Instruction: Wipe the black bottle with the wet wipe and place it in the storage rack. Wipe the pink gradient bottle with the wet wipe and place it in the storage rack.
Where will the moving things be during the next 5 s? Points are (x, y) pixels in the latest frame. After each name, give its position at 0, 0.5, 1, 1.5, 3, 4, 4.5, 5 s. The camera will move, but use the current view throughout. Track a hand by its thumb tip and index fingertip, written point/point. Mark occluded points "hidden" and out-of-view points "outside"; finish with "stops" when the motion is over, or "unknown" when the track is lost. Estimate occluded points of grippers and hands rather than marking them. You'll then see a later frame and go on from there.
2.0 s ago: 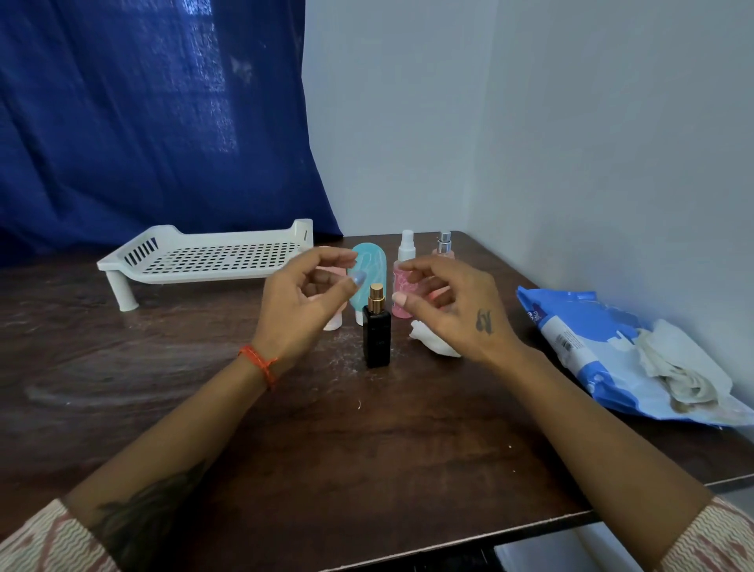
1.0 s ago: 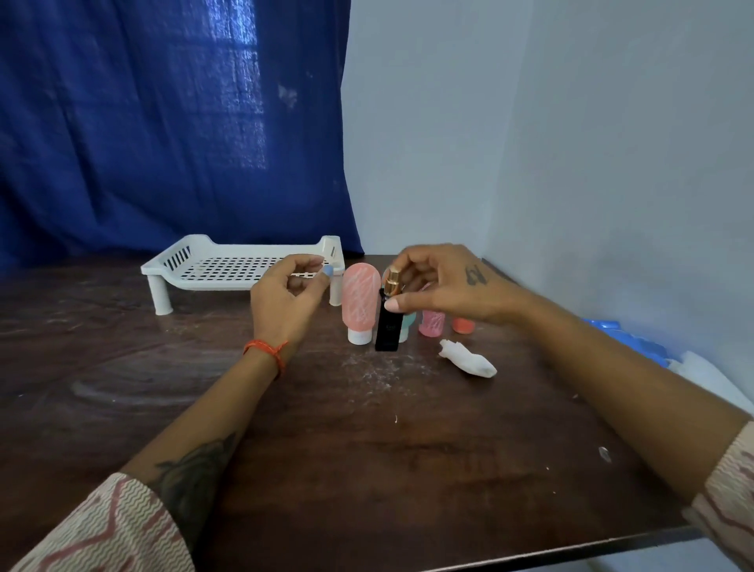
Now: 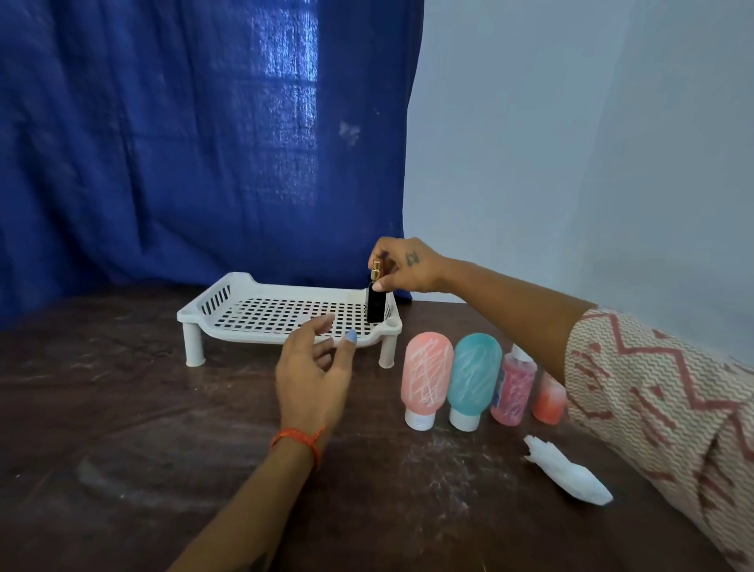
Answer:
pink gradient bottle with silver sprayer: (551, 397) (551, 397) (551, 397) (551, 397) (464, 433) (452, 430) (447, 437) (449, 439)
crumpled white wet wipe: (569, 473) (569, 473) (569, 473) (569, 473) (569, 473) (554, 461) (509, 437) (508, 438)
left hand: (349, 331)/(332, 310) (352, 332)/(335, 314) (370, 328)/(353, 303) (483, 396)/(462, 340) (505, 426)/(477, 359) (477, 411)/(482, 359) (476, 417)/(467, 357) (488, 409)/(471, 366)
right hand: (373, 290)/(372, 270) (373, 294)/(374, 276) (403, 271)/(408, 247) (571, 308)/(564, 282) (472, 388)/(490, 376) (543, 460)/(549, 456) (486, 412)/(480, 399) (484, 426)/(487, 395)

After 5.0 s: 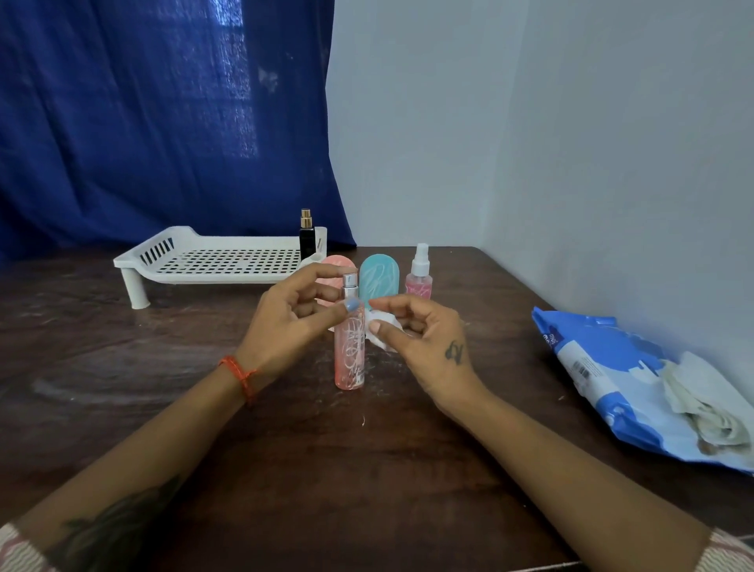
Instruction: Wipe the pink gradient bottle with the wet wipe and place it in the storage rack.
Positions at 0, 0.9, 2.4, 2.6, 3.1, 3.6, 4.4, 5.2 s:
crumpled white wet wipe: (384, 327) (382, 338) (382, 327) (381, 327) (385, 325) (382, 322) (368, 320) (355, 335)
left hand: (361, 302)/(352, 272) (343, 292)/(343, 275) (345, 295)/(347, 276) (345, 294)/(347, 277) (346, 296)/(344, 281) (346, 294)/(341, 282) (347, 295)/(340, 283) (342, 294)/(335, 281)
right hand: (370, 322)/(370, 297) (364, 328)/(362, 314) (369, 317)/(364, 301) (368, 318)/(362, 307) (371, 315)/(364, 304) (370, 313)/(361, 301) (374, 312)/(362, 300) (360, 325)/(345, 318)

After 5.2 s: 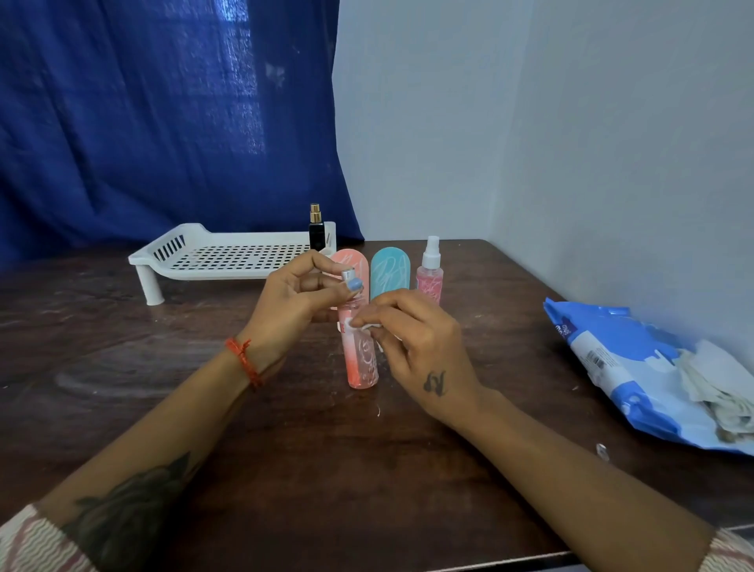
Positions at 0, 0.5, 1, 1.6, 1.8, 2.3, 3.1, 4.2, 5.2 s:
crumpled white wet wipe: (370, 327) (373, 327) (388, 321) (392, 322) (391, 333) (387, 333) (386, 326) (388, 339) (388, 371)
left hand: (355, 286)/(349, 274) (356, 285)/(350, 275) (353, 285)/(349, 274) (352, 284)/(352, 271) (352, 285)/(352, 272) (353, 283)/(355, 271) (358, 288)/(361, 272) (355, 289)/(359, 268) (359, 294)/(369, 269)
right hand: (374, 317)/(359, 310) (376, 317)/(367, 312) (381, 314)/(373, 309) (372, 310)/(369, 302) (370, 322)/(368, 318) (369, 321)/(366, 314) (367, 314)/(367, 305) (372, 328)/(368, 324) (370, 359)/(366, 346)

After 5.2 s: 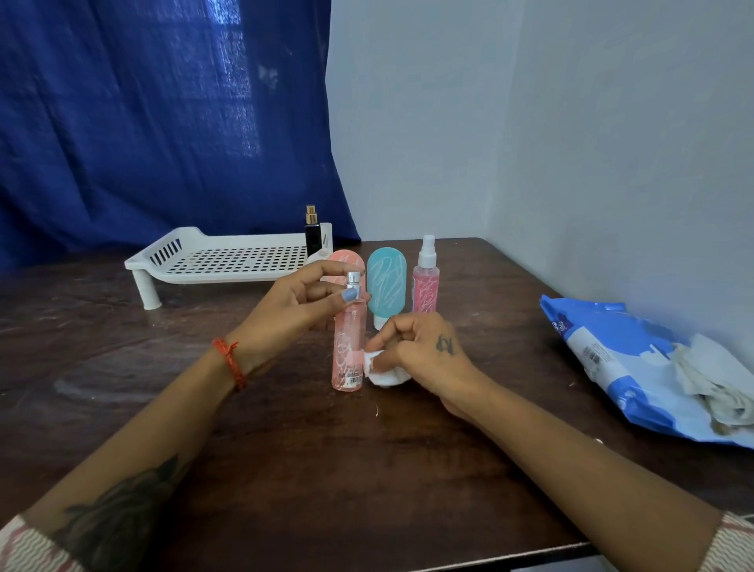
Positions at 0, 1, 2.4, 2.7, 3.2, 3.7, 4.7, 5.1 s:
crumpled white wet wipe: (385, 372) (383, 325) (380, 331) (381, 328) (380, 327) (382, 325) (381, 332) (382, 335)
left hand: (355, 295)/(364, 270) (355, 293)/(359, 272) (359, 297)/(348, 277) stops
right hand: (367, 360)/(363, 347) (361, 324)/(360, 312) (360, 327)/(359, 315) (364, 323)/(365, 307) (364, 320)/(361, 306) (369, 321)/(364, 310) (369, 329)/(364, 319) (369, 333)/(365, 324)

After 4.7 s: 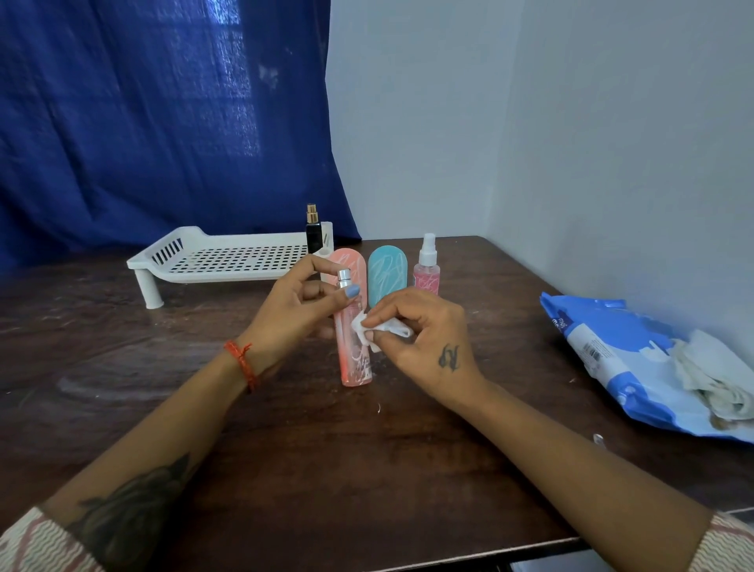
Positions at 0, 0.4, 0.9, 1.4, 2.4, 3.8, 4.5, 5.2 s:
crumpled white wet wipe: (383, 329) (384, 332) (381, 332) (378, 339) (382, 341) (382, 362) (378, 348) (375, 367)
left hand: (354, 289)/(347, 274) (352, 289)/(345, 273) (355, 292)/(345, 275) (356, 292)/(344, 273) (352, 293)/(345, 273) (351, 311)/(353, 271) (352, 304)/(350, 271) (355, 303)/(348, 269)
right hand: (371, 326)/(366, 316) (371, 331)/(367, 321) (367, 333)/(362, 319) (364, 337)/(358, 325) (372, 339)/(362, 331) (380, 355)/(371, 353) (366, 348)/(358, 335) (363, 361)/(357, 354)

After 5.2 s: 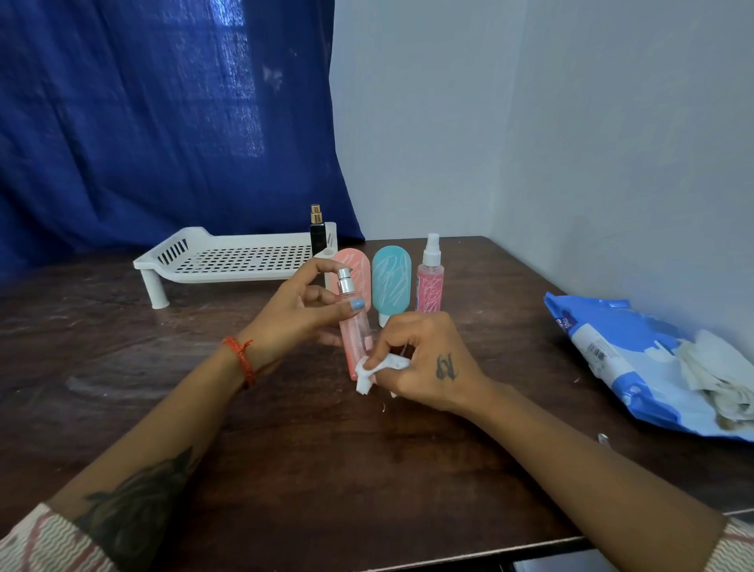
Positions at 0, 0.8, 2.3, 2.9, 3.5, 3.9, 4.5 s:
pink gradient bottle with silver sprayer: (355, 329) (356, 329) (364, 327) (368, 326) (374, 330) stops
crumpled white wet wipe: (379, 367) (383, 359) (380, 322) (396, 329) (362, 288) (382, 296) (385, 291)
left hand: (360, 303)/(353, 269) (360, 299)/(347, 274) (363, 306)/(355, 270) (364, 304)/(362, 267) (379, 329)/(377, 259) (376, 328)/(376, 261) (371, 322)/(375, 259)
right hand: (368, 361)/(361, 354) (371, 353)/(367, 349) (384, 318)/(370, 308) (405, 326)/(393, 321) (381, 311)/(369, 293) (391, 299)/(382, 283) (390, 297)/(386, 280)

